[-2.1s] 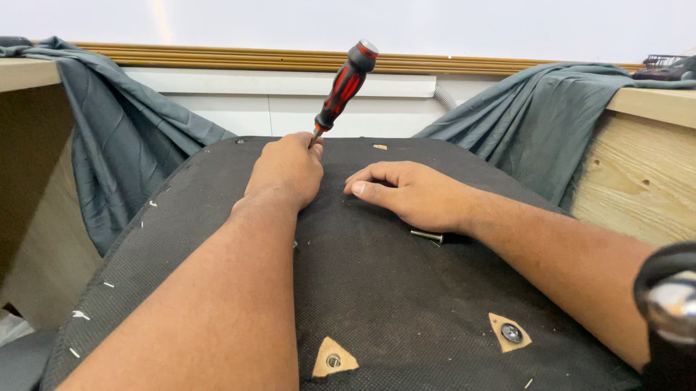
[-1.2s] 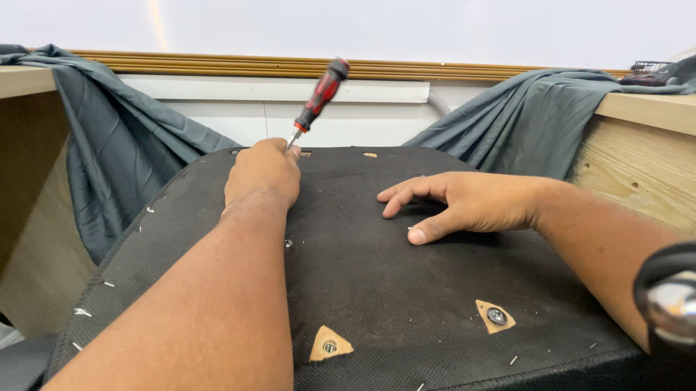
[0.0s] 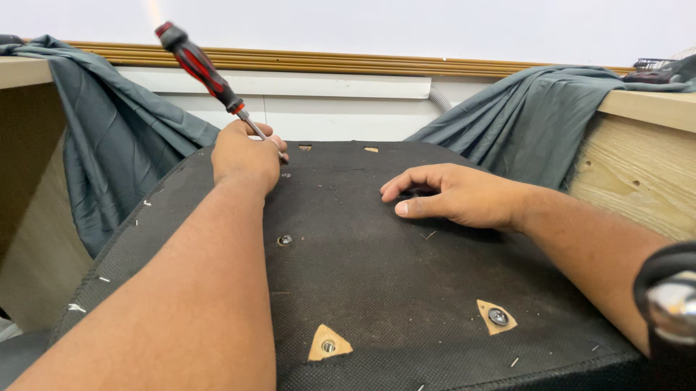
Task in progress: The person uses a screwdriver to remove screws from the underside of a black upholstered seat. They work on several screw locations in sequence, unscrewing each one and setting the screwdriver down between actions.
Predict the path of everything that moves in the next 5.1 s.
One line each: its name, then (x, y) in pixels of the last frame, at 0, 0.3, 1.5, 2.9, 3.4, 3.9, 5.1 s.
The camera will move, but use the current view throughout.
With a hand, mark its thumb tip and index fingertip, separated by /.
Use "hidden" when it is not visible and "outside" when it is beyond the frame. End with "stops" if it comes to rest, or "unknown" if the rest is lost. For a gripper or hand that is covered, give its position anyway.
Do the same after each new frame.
red and black screwdriver: (226, 98) (261, 114) (233, 111) (265, 97) (265, 99) (277, 97) (283, 97)
left hand: (273, 141)/(270, 135) (282, 153)/(283, 157) (279, 138)/(280, 162) (290, 148)/(284, 163) (285, 143)/(288, 143) (291, 142)/(290, 150) (296, 147)/(283, 155)
right hand: (401, 210)/(383, 201) (388, 214)/(378, 204) (362, 212)/(357, 200) (360, 208)/(358, 200) (364, 207)/(357, 199) (363, 208)/(356, 199) (360, 216)/(354, 199)

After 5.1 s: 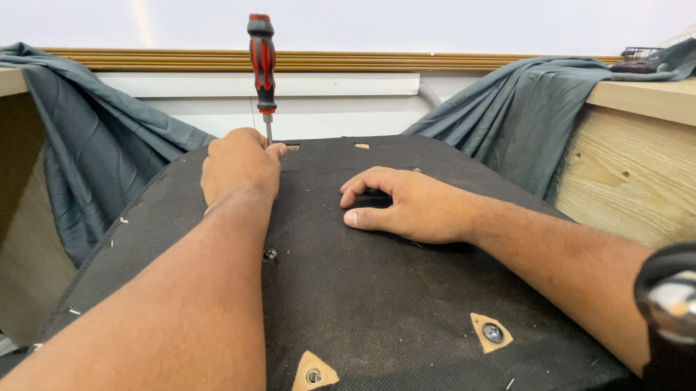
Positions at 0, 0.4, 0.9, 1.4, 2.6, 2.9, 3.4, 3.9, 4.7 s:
red and black screwdriver: (265, 98) (296, 103) (285, 101) (283, 100) (266, 99) (254, 99) (244, 98) (246, 100) (258, 99)
left hand: (281, 149)/(268, 158) (282, 142)/(286, 144) (282, 141)/(287, 133) (287, 144)/(281, 146) (276, 140)/(272, 137) (268, 141)/(267, 142) (270, 138)/(270, 146) (268, 135)/(269, 143) (271, 142)/(277, 147)
right hand: (349, 219)/(343, 201) (351, 222)/(347, 202) (352, 221)/(344, 202) (351, 225)/(344, 201) (357, 216)/(350, 202) (355, 218)/(346, 204) (358, 214)/(349, 204) (358, 207)/(347, 198) (361, 207)/(347, 199)

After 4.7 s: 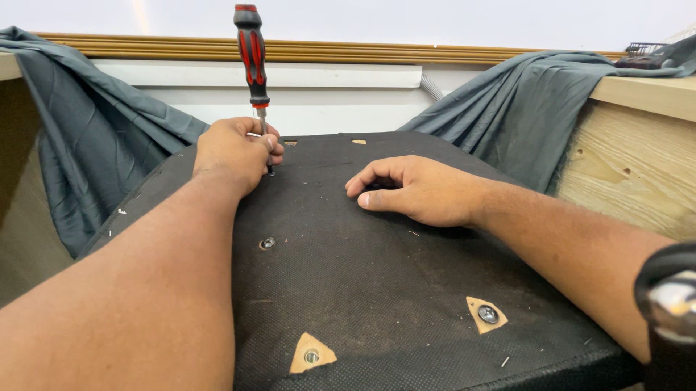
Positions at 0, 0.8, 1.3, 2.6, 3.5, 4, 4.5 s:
red and black screwdriver: (258, 91) (244, 92) (269, 92) (255, 91) (245, 93) (242, 69) (395, 194)
left hand: (271, 136)/(277, 141) (264, 133)/(266, 133) (279, 141)/(277, 145) (280, 143)/(274, 157) (267, 141)/(264, 144) (278, 116)/(269, 124) (362, 180)/(361, 167)
right hand: (361, 201)/(347, 193) (362, 199)/(350, 194) (361, 202)/(348, 195) (362, 206)/(348, 195) (361, 207)/(347, 194) (362, 200)/(352, 188) (377, 150)/(361, 139)

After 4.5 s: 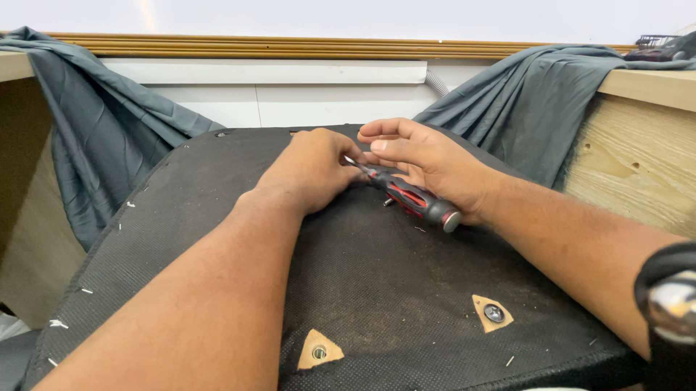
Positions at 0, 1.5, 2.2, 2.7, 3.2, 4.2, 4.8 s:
red and black screwdriver: (394, 188) (388, 161) (383, 167) (380, 167) (381, 169) (413, 182) (377, 154)
silver screw: (388, 202) (388, 202) hidden hidden hidden (405, 206) (439, 202)
left hand: (361, 173)/(360, 161) (379, 173)/(365, 175) (379, 223)/(358, 198) (353, 216)/(338, 205) (361, 192)/(336, 202) (396, 199)/(388, 188) (442, 195)/(440, 182)
right hand: (376, 143)/(360, 133) (398, 156)/(379, 137) (390, 165)/(375, 156) (388, 167)/(375, 155) (388, 168)/(375, 159) (398, 174)/(379, 158) (416, 150)/(394, 142)

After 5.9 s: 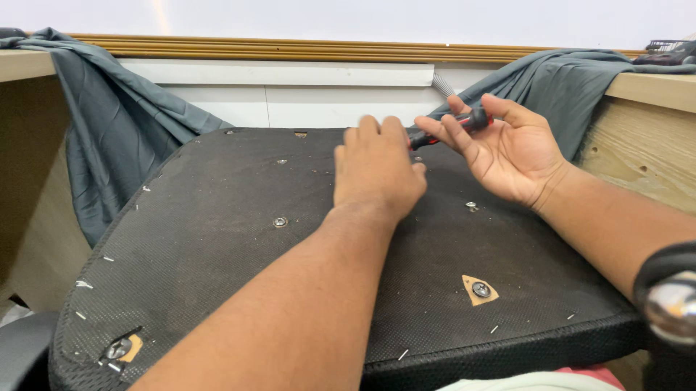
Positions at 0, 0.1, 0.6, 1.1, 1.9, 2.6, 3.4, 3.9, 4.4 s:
red and black screwdriver: (428, 138) (433, 140) (450, 124) (476, 117) (478, 117) (479, 116) (481, 116) (473, 116) (479, 116)
left hand: (419, 168)/(399, 141) (397, 166)/(376, 139) (439, 180)/(406, 165) (485, 207)/(465, 197) (472, 208)/(457, 197) (466, 208)/(457, 196) (469, 196)/(457, 192) (466, 209)/(464, 201) (473, 203)/(466, 195)
right hand: (487, 96)/(458, 105) (504, 82)/(458, 103) (436, 122)/(415, 134) (462, 115)/(459, 122) (503, 82)/(466, 124) (509, 76)/(470, 136) (482, 89)/(466, 135) (475, 94)/(463, 133) (476, 96)/(468, 128)

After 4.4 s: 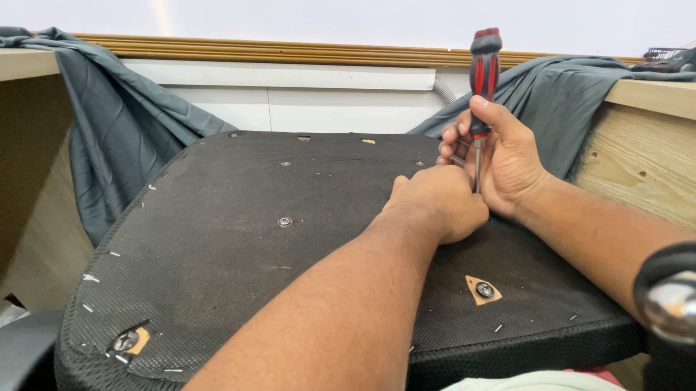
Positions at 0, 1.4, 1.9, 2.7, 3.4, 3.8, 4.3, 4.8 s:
left hand: (474, 206)/(467, 198) (472, 213)/(471, 198) (489, 212)/(464, 191) (479, 210)/(458, 198) (480, 194)/(469, 185) (482, 195)/(463, 199) (487, 205)/(477, 200) (487, 201)/(470, 190)
right hand: (478, 100)/(470, 131) (471, 106)/(472, 134) (470, 108)/(474, 135) (458, 117)/(466, 150) (466, 116)/(466, 147) (472, 108)/(470, 139) (471, 110)/(467, 138) (467, 112)/(465, 141)

